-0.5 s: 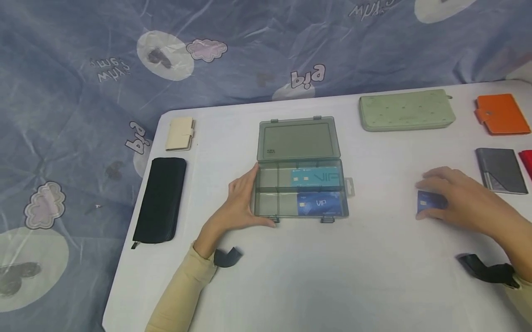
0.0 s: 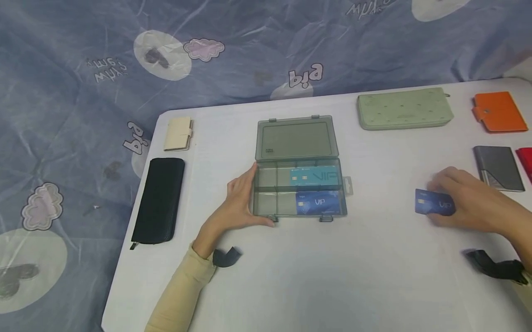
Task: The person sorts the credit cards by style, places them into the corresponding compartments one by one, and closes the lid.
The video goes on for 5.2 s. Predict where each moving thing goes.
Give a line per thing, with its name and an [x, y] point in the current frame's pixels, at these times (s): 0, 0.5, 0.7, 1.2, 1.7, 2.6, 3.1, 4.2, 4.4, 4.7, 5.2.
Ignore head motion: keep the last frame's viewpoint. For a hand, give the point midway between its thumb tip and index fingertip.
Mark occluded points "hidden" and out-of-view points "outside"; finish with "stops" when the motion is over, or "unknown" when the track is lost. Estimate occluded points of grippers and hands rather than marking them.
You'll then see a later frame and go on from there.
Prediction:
dark blue VIP card: [436, 203] [426, 198] [416, 198] [404, 194] [403, 196] [327, 196] [315, 202] [314, 207] stops
right hand: [435, 206] [425, 201] [417, 201] [402, 196] [399, 197] [323, 197] [314, 200] [327, 180] [345, 164] [348, 153] [349, 155]

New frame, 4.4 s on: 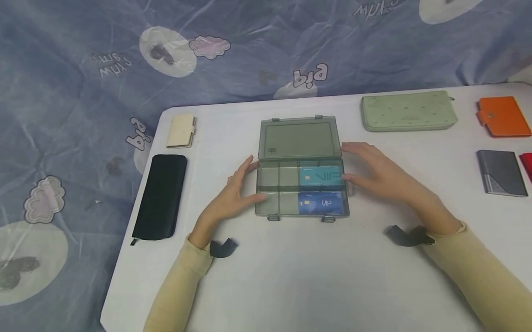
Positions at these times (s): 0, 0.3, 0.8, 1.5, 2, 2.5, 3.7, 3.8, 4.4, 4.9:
translucent green compartment box with lid: [302, 183] [301, 182] [301, 181] [301, 180] [302, 183] [306, 187] [307, 192] stops
left hand: [264, 175] [260, 163] [263, 163] [263, 163] [265, 164] [265, 174] [265, 180] [265, 182] stops
right hand: [349, 164] [351, 154] [352, 156] [355, 156] [360, 163] [363, 170] [365, 182] [364, 184] [363, 192] [355, 199]

